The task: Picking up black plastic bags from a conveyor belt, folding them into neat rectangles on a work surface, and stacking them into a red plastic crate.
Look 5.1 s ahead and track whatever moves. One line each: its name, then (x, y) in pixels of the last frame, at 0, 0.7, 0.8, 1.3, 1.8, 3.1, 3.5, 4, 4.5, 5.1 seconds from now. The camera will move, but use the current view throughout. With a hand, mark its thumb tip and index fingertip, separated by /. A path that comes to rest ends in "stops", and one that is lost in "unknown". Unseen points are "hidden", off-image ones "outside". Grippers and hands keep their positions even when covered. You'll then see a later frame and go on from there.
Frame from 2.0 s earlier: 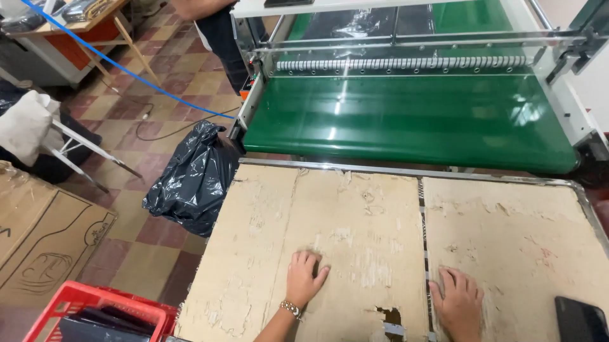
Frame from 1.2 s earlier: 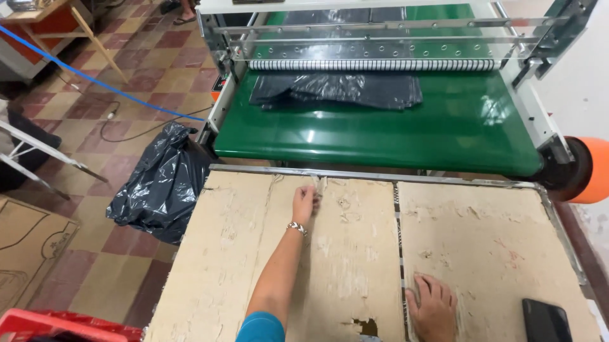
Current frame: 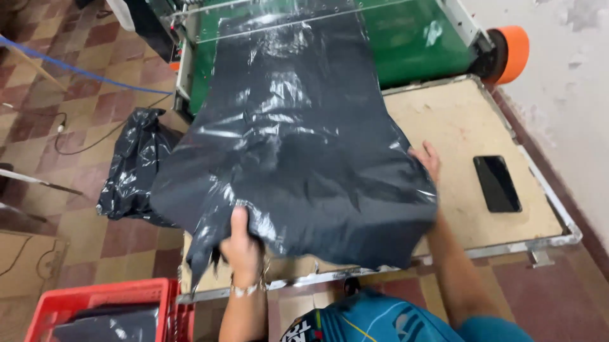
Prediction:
black plastic bag bundle: (295, 152) (327, 148) (324, 126) (318, 112) (292, 149) (289, 160) (303, 121) (314, 110) (316, 122) (315, 123)
left hand: (239, 206)/(244, 214) (245, 97)/(237, 117) (253, 77)/(244, 67) (222, 242)/(217, 255) (226, 239)/(217, 245) (300, 198)/(286, 184) (295, 176)/(282, 158) (304, 165)/(291, 148) (305, 145)/(298, 135) (292, 131)/(290, 132)
right hand: (411, 160)/(407, 155) (439, 142)/(432, 144) (426, 123)/(418, 125) (425, 202)/(431, 202) (429, 210)/(432, 211) (333, 210)/(336, 183) (352, 157)/(362, 134) (366, 100)/(382, 87) (377, 97)/(392, 89) (381, 95)/(383, 89)

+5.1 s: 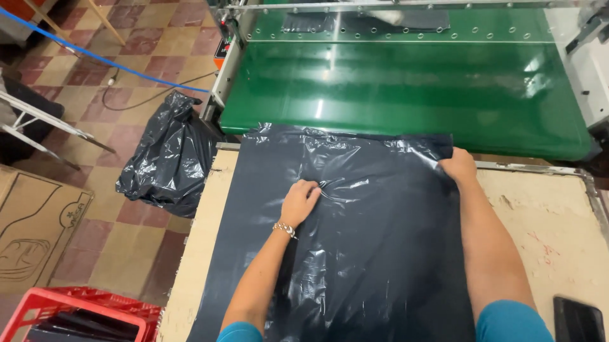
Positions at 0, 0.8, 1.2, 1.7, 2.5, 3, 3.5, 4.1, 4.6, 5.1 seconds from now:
black plastic bag bundle: (343, 237) (347, 268) (341, 269) (355, 282) (336, 263) (329, 259) (336, 255) (338, 260) (350, 308) (389, 283)
left hand: (319, 188)/(317, 186) (231, 188)/(230, 194) (266, 192)/(260, 174) (262, 192)/(258, 191) (229, 289)/(232, 282) (303, 285)/(293, 252) (343, 253)/(339, 222) (266, 302)/(266, 286) (318, 271)/(323, 287) (330, 273)/(320, 276)
right hand: (441, 163)/(445, 155) (467, 256)/(452, 253) (417, 220)/(420, 199) (446, 209)/(442, 197) (449, 306)/(445, 301) (325, 286)/(332, 252) (336, 244)/(347, 219) (319, 308)/(316, 273) outside outside/(387, 341)

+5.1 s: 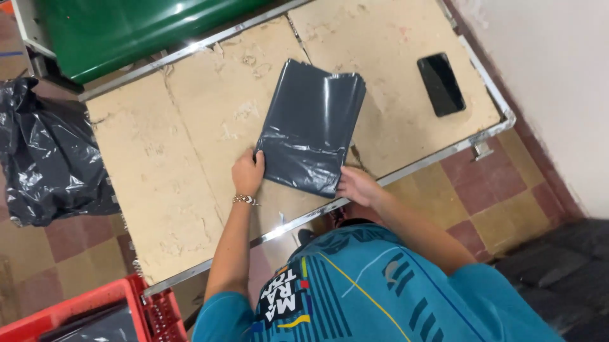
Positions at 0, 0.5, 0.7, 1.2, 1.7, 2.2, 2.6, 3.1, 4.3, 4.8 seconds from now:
black plastic bag bundle: (309, 128) (305, 131) (294, 138) outside outside outside outside outside outside outside
left hand: (261, 151)/(256, 160) (287, 110)/(277, 97) (263, 152)/(250, 140) outside outside outside outside outside outside (245, 260)/(227, 244)
right hand: (340, 167)/(330, 171) (349, 145)/(352, 139) (329, 130)/(324, 122) (122, 304)/(102, 295) (117, 319)/(97, 318) outside outside/(107, 328) outside outside (274, 207)/(266, 203)

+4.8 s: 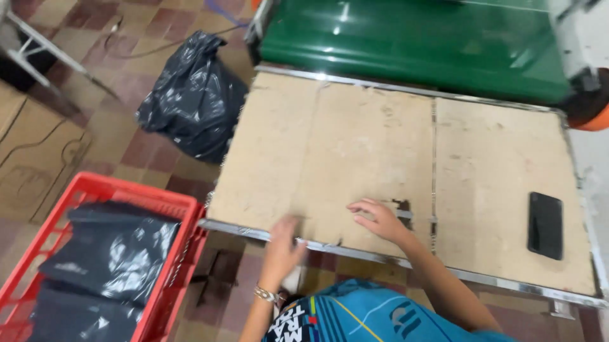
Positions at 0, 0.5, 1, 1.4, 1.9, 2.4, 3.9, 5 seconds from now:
black plastic bag bundle: hidden outside outside outside outside outside (381, 45) (375, 192)
left hand: (304, 242)/(299, 220) (370, 255)/(369, 233) (348, 217)/(347, 198) (327, 181)/(325, 173) (326, 183)/(323, 179) (328, 175)/(322, 179) (342, 72)/(344, 80) unknown
right hand: (355, 216)/(348, 210) (438, 192)/(450, 176) (431, 197)/(445, 183) (426, 197)/(443, 181) (425, 195)/(444, 182) (423, 192)/(443, 183) (442, 188)/(452, 179) (551, 281)/(533, 280)

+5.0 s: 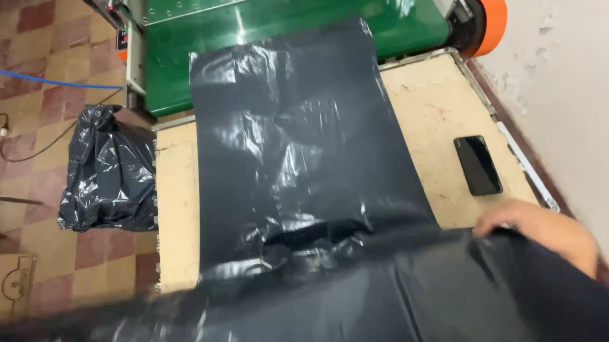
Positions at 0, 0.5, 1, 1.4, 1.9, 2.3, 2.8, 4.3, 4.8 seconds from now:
black plastic bag bundle: (309, 214) (300, 131) (295, 134) (300, 159) (298, 151) (301, 140) (300, 131) (319, 171) (305, 183)
right hand: (487, 241)/(475, 242) (392, 127)/(395, 133) (417, 179)/(425, 175) (399, 225)/(412, 204) (353, 200)/(367, 171) (338, 151)/(346, 127) (365, 78)/(385, 64) (378, 108)/(375, 102) (419, 121)/(415, 124)

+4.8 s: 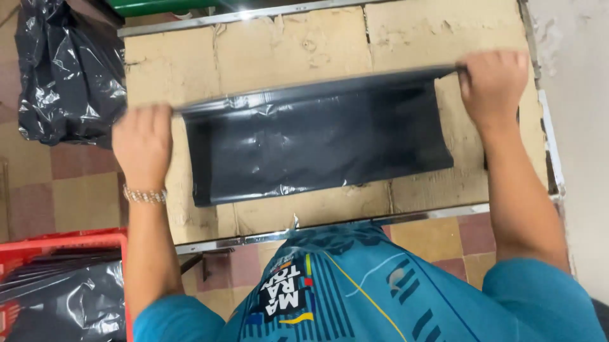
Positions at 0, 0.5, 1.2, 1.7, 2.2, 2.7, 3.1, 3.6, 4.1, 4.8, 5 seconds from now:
black plastic bag bundle: (319, 133) (314, 145) (318, 143) (322, 151) (321, 146) (339, 177) (376, 151) (379, 150) (380, 167) outside outside
left hand: (158, 110)/(165, 112) (223, 207)/(218, 200) (223, 189)/(191, 180) (291, 151)/(267, 115) (254, 207)/(252, 185) (314, 159)/(311, 170) (310, 142)/(303, 152) (334, 124)/(319, 125) (374, 167)/(371, 156) outside outside
right hand: (465, 66)/(458, 68) (429, 172)/(428, 162) (384, 163)/(410, 133) (334, 131)/(352, 98) (301, 194)/(306, 156) (313, 217)/(307, 215) (370, 201)/(360, 195) (399, 198)/(384, 203) (419, 159)/(424, 142) (178, 310)/(159, 302) outside

